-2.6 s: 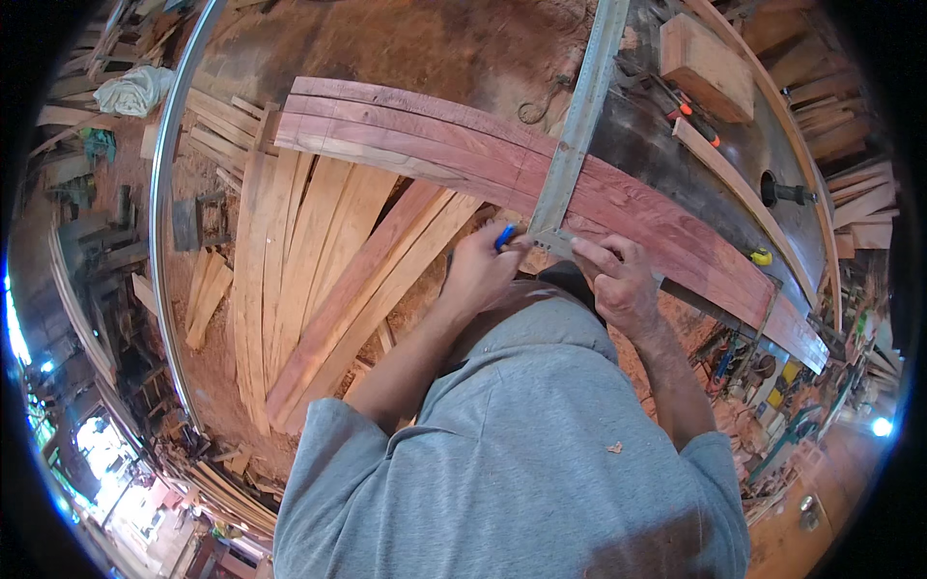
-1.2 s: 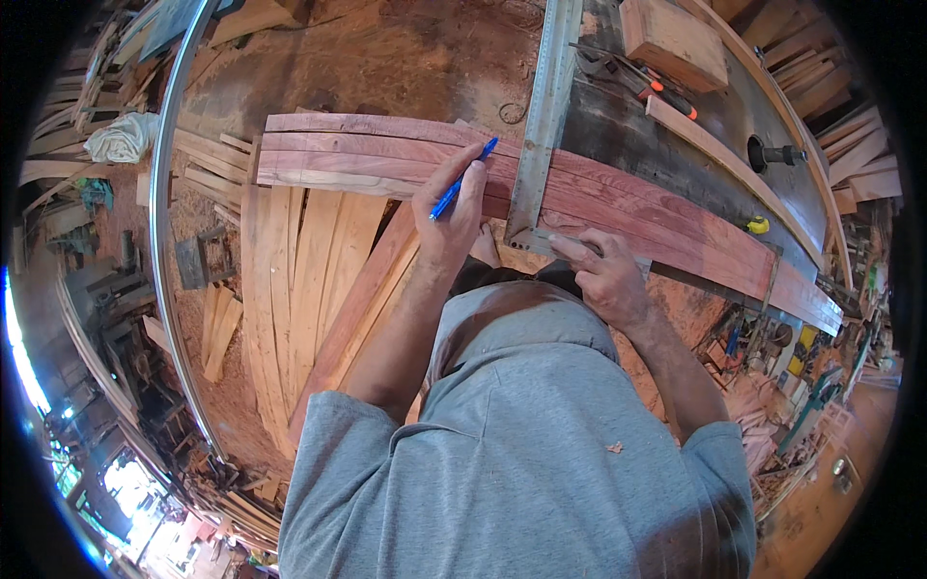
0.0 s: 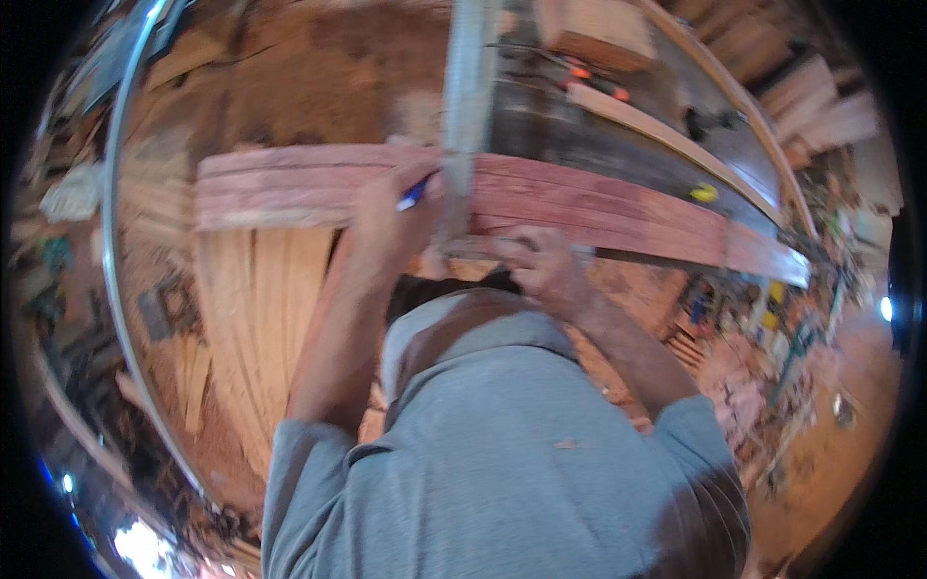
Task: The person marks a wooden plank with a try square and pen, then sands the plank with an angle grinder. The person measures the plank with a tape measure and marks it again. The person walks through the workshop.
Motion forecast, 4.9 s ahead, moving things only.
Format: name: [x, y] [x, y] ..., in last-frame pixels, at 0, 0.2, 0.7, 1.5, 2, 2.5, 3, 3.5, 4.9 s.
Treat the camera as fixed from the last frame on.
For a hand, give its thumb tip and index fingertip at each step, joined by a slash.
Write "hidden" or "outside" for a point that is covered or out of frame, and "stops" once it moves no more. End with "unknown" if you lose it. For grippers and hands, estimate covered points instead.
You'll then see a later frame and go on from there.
metal try square: [462, 145] [456, 149] [508, 171] [626, 183] [624, 183] stops
blue pen: [416, 191] [395, 263] [465, 267] [586, 261] [586, 260] [589, 263] [616, 217] [601, 276] [581, 261]
left hand: [440, 183]/[441, 172] [426, 249]/[425, 244] [500, 260]/[505, 261] [613, 257]/[610, 256] [611, 257]/[609, 258] [607, 258]/[606, 260] [631, 211]/[624, 196] [619, 262]/[616, 252] [603, 261]/[598, 259]
right hand: [518, 279]/[514, 273] [509, 278]/[498, 269] [569, 287]/[569, 282] [656, 280]/[672, 283] [658, 284]/[666, 284] [654, 279]/[670, 281] [655, 285]/[660, 282] [651, 288]/[649, 281] [653, 280]/[662, 280]

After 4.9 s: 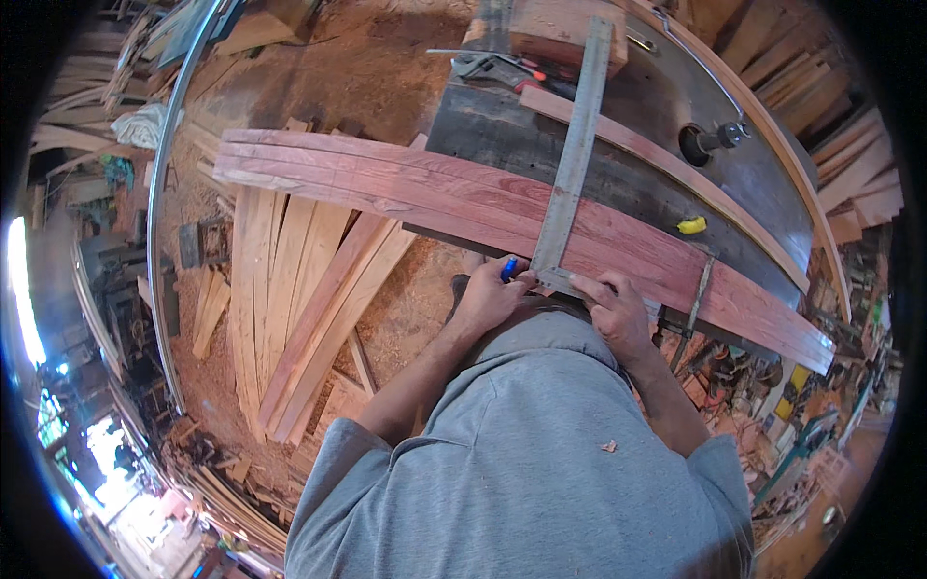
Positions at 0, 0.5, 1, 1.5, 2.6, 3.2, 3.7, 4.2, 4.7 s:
metal try square: [569, 185] [567, 185] [569, 176] [576, 172] [573, 190] [577, 181] [583, 191] [603, 223] [750, 335]
blue pen: [508, 268] [504, 264] [490, 259] [492, 259] [493, 270] [457, 261] [350, 217] [497, 284] [615, 302]
left hand: [531, 273]/[532, 271] [529, 270]/[531, 275] [514, 265]/[518, 271] [515, 264]/[516, 279] [513, 277]/[514, 280] [468, 253]/[466, 236] [371, 225]/[349, 189] [498, 285]/[518, 234] [611, 306]/[641, 269]
right hand: [590, 308]/[599, 310] [588, 316]/[589, 311] [575, 310]/[565, 286] [568, 312]/[561, 286] [594, 298]/[608, 310] [600, 306]/[608, 310] [607, 312]/[612, 306] [600, 328]/[617, 342] [674, 419]/[679, 431]

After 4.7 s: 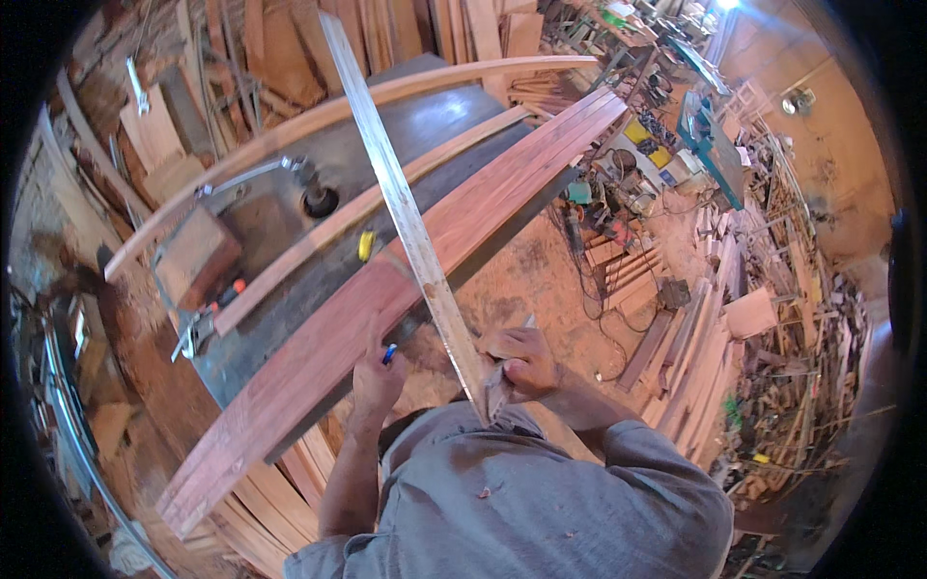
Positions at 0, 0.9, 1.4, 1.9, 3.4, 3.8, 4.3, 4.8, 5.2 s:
metal try square: [420, 261] [593, 218] [536, 235] [536, 225] [399, 156] [454, 161] hidden hidden hidden
blue pen: [388, 355] [382, 352] [391, 350] [404, 338] hidden hidden hidden hidden hidden
left hand: [391, 360]/[370, 319] [388, 361]/[353, 321] [396, 354]/[357, 320] [406, 348]/[361, 317] [326, 306]/[314, 289] [338, 314]/[341, 307] [582, 247]/[584, 242] [581, 120]/[567, 107] [548, 123]/[532, 111]
right hand: [487, 364]/[498, 365] [603, 303]/[608, 308] [563, 302]/[569, 305] [567, 290]/[571, 295] [337, 220]/[343, 205] [510, 246]/[506, 247] [616, 263]/[610, 267] [650, 244]/[645, 247] [649, 224]/[647, 224]

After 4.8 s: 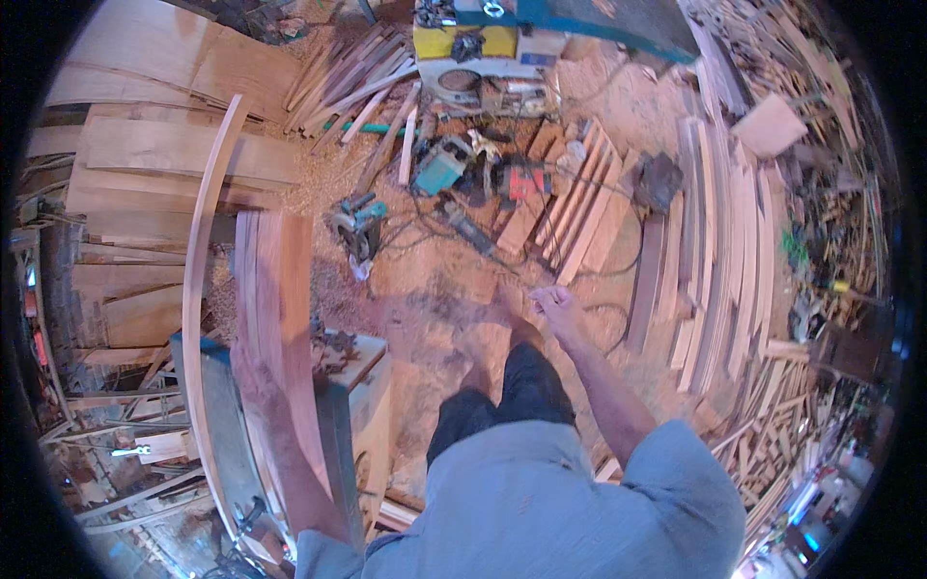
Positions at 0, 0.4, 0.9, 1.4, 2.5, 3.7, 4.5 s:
angle grinder with orange disc: [465, 226] [465, 226] [465, 226] [465, 226] [462, 216] outside [460, 548]
left hand: [259, 361]/[240, 347] [255, 382]/[237, 385] [257, 414]/[240, 418] [226, 439]/[205, 439] [251, 340]/[230, 329] outside [461, 555]/[461, 538]
right hand: [536, 289]/[533, 293] [563, 127]/[561, 129] [584, 105]/[577, 106] [477, 240]/[492, 224] [472, 240]/[479, 226] outside [411, 463]/[402, 459]

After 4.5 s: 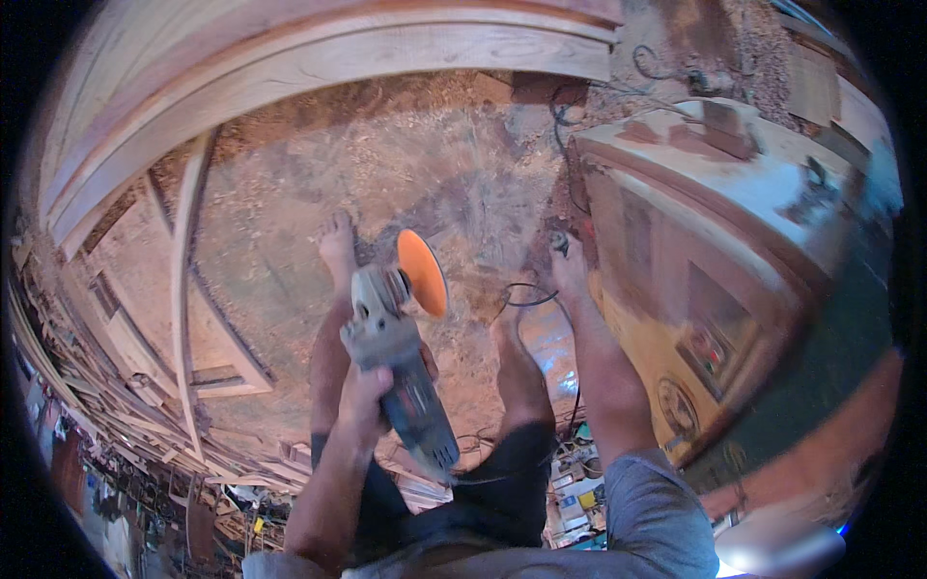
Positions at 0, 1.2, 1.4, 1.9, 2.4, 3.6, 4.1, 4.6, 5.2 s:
angle grinder with orange disc: [398, 362] [387, 299] [385, 302] [372, 303] [318, 415] hidden hidden hidden hidden
left hand: [384, 381]/[410, 338] [371, 305]/[404, 281] [366, 306]/[404, 283] [351, 302]/[395, 279] [293, 417]/[343, 351] unknown
right hand: [556, 248]/[569, 234] [468, 191]/[478, 200] [461, 190]/[470, 199] [460, 191]/[466, 198] [357, 404]/[376, 346] unknown

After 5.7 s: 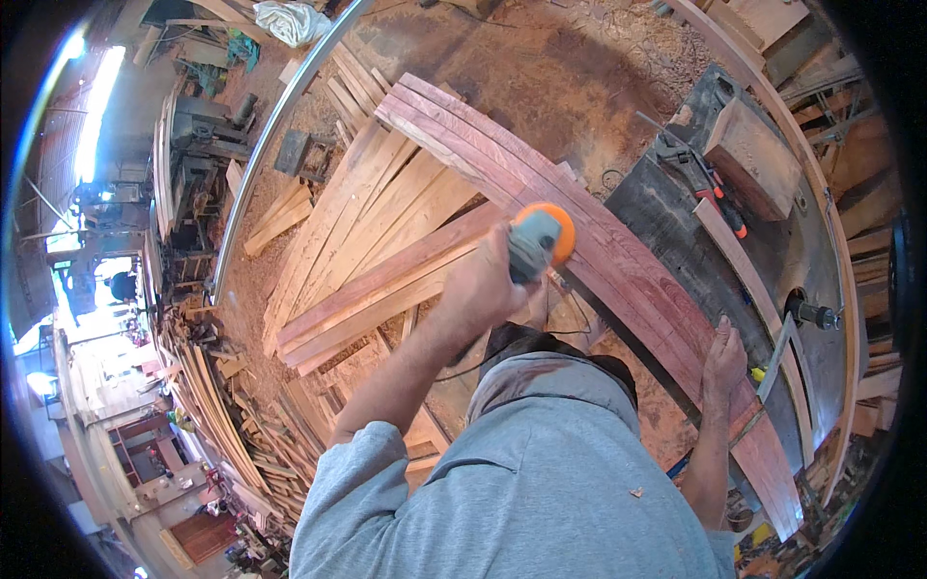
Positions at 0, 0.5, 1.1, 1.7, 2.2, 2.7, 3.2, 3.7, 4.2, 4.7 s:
angle grinder with orange disc: [521, 261] [461, 217] [507, 248] [455, 228] [501, 258] [520, 223] [593, 277] [622, 323] [612, 318] [661, 345]
left hand: [526, 267]/[496, 218] [490, 236]/[454, 199] [511, 260]/[483, 210] [478, 249]/[445, 209] [499, 274]/[476, 224] [524, 240]/[505, 197] [598, 306]/[585, 249] [638, 342]/[625, 294] [638, 336]/[630, 295] [664, 365]/[653, 316]
right hand: [725, 320]/[723, 337] [725, 320]/[723, 334] [727, 319]/[726, 333] [727, 323]/[726, 334] [727, 320]/[725, 335] [724, 322]/[723, 330] [733, 324]/[729, 328] [793, 402]/[790, 396] [778, 401]/[775, 401] [780, 400]/[775, 402]

